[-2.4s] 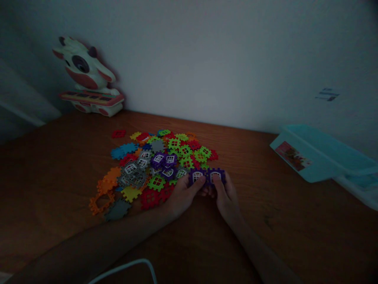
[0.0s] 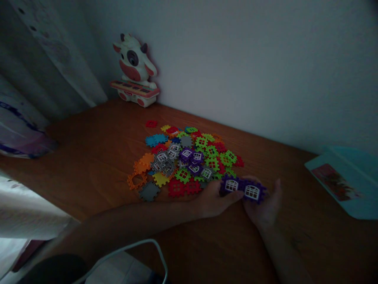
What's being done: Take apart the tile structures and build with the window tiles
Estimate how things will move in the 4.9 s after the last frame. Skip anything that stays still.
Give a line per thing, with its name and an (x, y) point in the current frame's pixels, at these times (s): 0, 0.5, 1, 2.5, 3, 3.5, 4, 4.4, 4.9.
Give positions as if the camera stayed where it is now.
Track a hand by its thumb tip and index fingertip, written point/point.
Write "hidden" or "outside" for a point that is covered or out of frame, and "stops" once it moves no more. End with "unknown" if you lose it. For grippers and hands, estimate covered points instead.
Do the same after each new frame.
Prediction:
purple window tile: (231, 186) (233, 194) hidden (232, 181) (230, 178) stops
purple window tile: (252, 192) (255, 210) hidden (247, 189) (246, 186) stops
purple window tile: hidden hidden hidden (270, 181) (274, 183) (277, 184) (277, 184) (276, 182) (265, 173)
left hand: (243, 192)/(241, 195) (242, 209)/(237, 215) unknown
right hand: (275, 177)/(247, 181) (210, 178)/(211, 160) (194, 175)/(184, 154) (272, 174)/(263, 180) (273, 175)/(263, 183) (277, 175)/(267, 184) (284, 177)/(270, 187) (283, 178)/(267, 184) (265, 180)/(262, 172)

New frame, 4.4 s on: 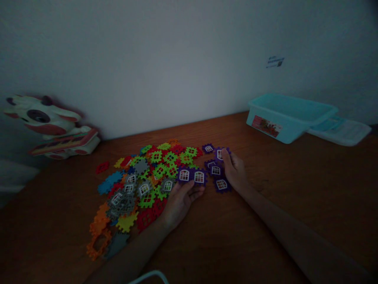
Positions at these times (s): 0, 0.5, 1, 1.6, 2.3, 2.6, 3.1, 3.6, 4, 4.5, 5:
purple window tile: (184, 175) (185, 175) (188, 176) (183, 177) (186, 180) (185, 179) (185, 180) stops
purple window tile: (200, 177) (200, 176) (200, 188) (195, 189) (197, 194) (196, 194) (195, 194) (196, 195) (196, 197) (196, 200) (192, 200)
purple window tile: (221, 155) (212, 152) (206, 159) (201, 168) (200, 170) (200, 170) (200, 171) (200, 170) (201, 169) (200, 172) (198, 173)
left hand: (196, 181)/(192, 179) (190, 174)/(194, 178) (195, 179)/(194, 181) (192, 178)/(191, 177) (195, 181)/(194, 181) (193, 179)/(193, 180) (193, 179)/(192, 179) (192, 180)/(193, 180) (195, 181)/(195, 182) stops
right hand: (222, 150)/(219, 160) (215, 158)/(209, 153) (212, 162)/(204, 157) (209, 170)/(202, 173) (207, 173)/(201, 176) (208, 173)/(200, 175) (207, 174)/(199, 177) (206, 174)/(200, 177) (207, 172)/(201, 174) (205, 176)/(199, 179) (204, 178)/(197, 181)

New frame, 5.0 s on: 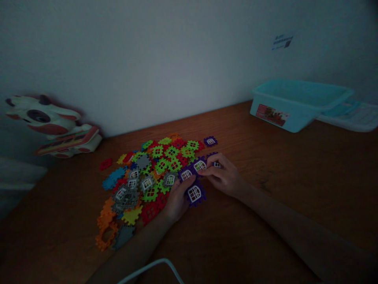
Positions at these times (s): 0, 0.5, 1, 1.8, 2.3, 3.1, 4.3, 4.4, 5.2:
purple window tile: (186, 176) (188, 182) (191, 176) (189, 181) (194, 191) (199, 231) (202, 234) (201, 234) (194, 171)
purple window tile: (194, 193) (195, 203) (204, 188) (205, 190) (213, 197) (222, 239) (224, 239) (223, 239) (212, 181)
purple window tile: (200, 166) (205, 176) (201, 162) (199, 168) (200, 174) (207, 209) (205, 210) (204, 213) (200, 157)
purple window tile: (210, 141) (210, 141) (214, 149) (214, 150) (227, 150) (260, 233) (240, 230) (241, 235) (235, 150)
left hand: (197, 174)/(196, 173) (199, 178)/(198, 180) (194, 168)/(196, 168) (198, 175)/(197, 172) (205, 186)/(197, 182) (206, 229)/(204, 223) (209, 232)/(203, 227) (207, 232)/(202, 225) (206, 167)/(198, 162)
right hand: (206, 171)/(199, 174) (208, 157)/(207, 143) (212, 153)/(215, 151) (211, 150)/(212, 148) (223, 145)/(226, 148) (246, 215)/(252, 215) (236, 226)/(233, 203) (237, 227)/(236, 207) (235, 151)/(234, 140)

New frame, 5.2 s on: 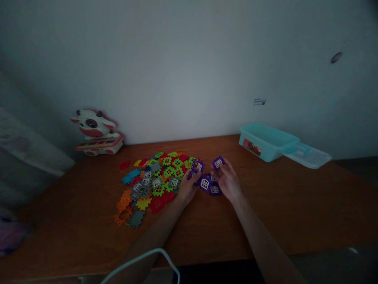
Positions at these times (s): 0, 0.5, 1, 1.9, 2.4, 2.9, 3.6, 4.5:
purple window tile: (193, 175) (189, 178) (190, 180) (194, 186) (194, 186) (187, 183) (187, 185) (190, 186)
purple window tile: (198, 166) (192, 168) (194, 171) (194, 173) (194, 173) (186, 171) (185, 174) (187, 175)
purple window tile: (219, 163) (208, 172) (209, 173) (206, 173) (205, 173) (197, 170) stops
left hand: (201, 173)/(196, 170) (195, 173)/(193, 168) (196, 174)/(194, 170) (198, 176)/(192, 170) (198, 175)/(198, 174) (193, 173)/(191, 172) (191, 172)/(191, 174) (194, 174)/(194, 173)
right hand: (220, 164)/(221, 159) (209, 168)/(207, 167) (213, 166)/(208, 166) (210, 167)/(212, 169) (209, 167)/(212, 169) (200, 173)/(198, 174) (195, 178)/(197, 182) (209, 180)/(212, 174)

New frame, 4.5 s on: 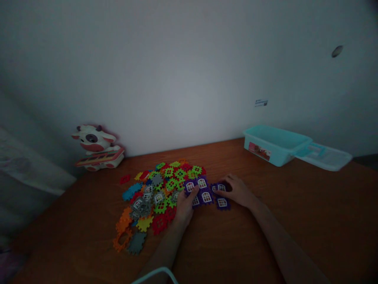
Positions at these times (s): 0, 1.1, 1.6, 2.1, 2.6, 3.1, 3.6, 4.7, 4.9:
purple window tile: (221, 188) (222, 173) (234, 174) (222, 177) (216, 181) (217, 183) (217, 185) (212, 180) (208, 177)
purple window tile: (215, 189) (215, 189) (215, 189) (215, 189) hidden hidden hidden (222, 186) (220, 182)
right hand: (215, 191)/(218, 183) (220, 174)/(224, 170) (223, 171)/(227, 174) (218, 177)/(223, 170) (212, 181)/(213, 179) (212, 182)/(213, 182) (212, 184)/(211, 185) (214, 187)/(219, 181) (213, 184)/(216, 180)

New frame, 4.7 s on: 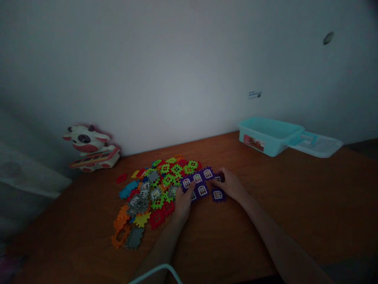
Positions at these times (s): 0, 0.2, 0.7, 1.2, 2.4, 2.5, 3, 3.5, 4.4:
purple window tile: (191, 196) (189, 194) (187, 192) (187, 191) (187, 193) (188, 193) (189, 193) (186, 193) (174, 189)
purple window tile: (202, 190) (200, 188) (197, 184) (196, 183) (198, 187) (199, 187) (200, 188) (198, 188) (183, 180)
purple window tile: (187, 183) (183, 183) (180, 181) (179, 181) (181, 181) (182, 181) (183, 182) (181, 180) (167, 178)
purple window tile: (197, 178) (193, 177) (190, 174) (188, 173) (192, 175) (193, 175) (194, 176) (193, 175) (177, 170)
purple window tile: (208, 174) (203, 171) (199, 166) (197, 166) (203, 169) (203, 170) (205, 170) (204, 170) (185, 162)
purple window tile: (218, 179) (215, 176) (215, 172) (213, 174) (209, 181) (209, 181) (211, 182) (210, 183) (193, 172)
left hand: (194, 181)/(193, 180) (191, 179)/(188, 177) (186, 177)/(184, 173) (185, 177)/(183, 174) (190, 178)/(189, 177) (191, 178)/(190, 177) (192, 178)/(191, 177) (190, 178)/(190, 177) (174, 173)/(173, 171)
right hand: (210, 181)/(215, 175) (209, 178)/(211, 173) (209, 172)/(209, 171) (207, 174)/(210, 170) (204, 178)/(202, 179) (204, 177)/(202, 178) (205, 177)/(202, 177) (204, 179)/(201, 177) (216, 198)/(220, 184)

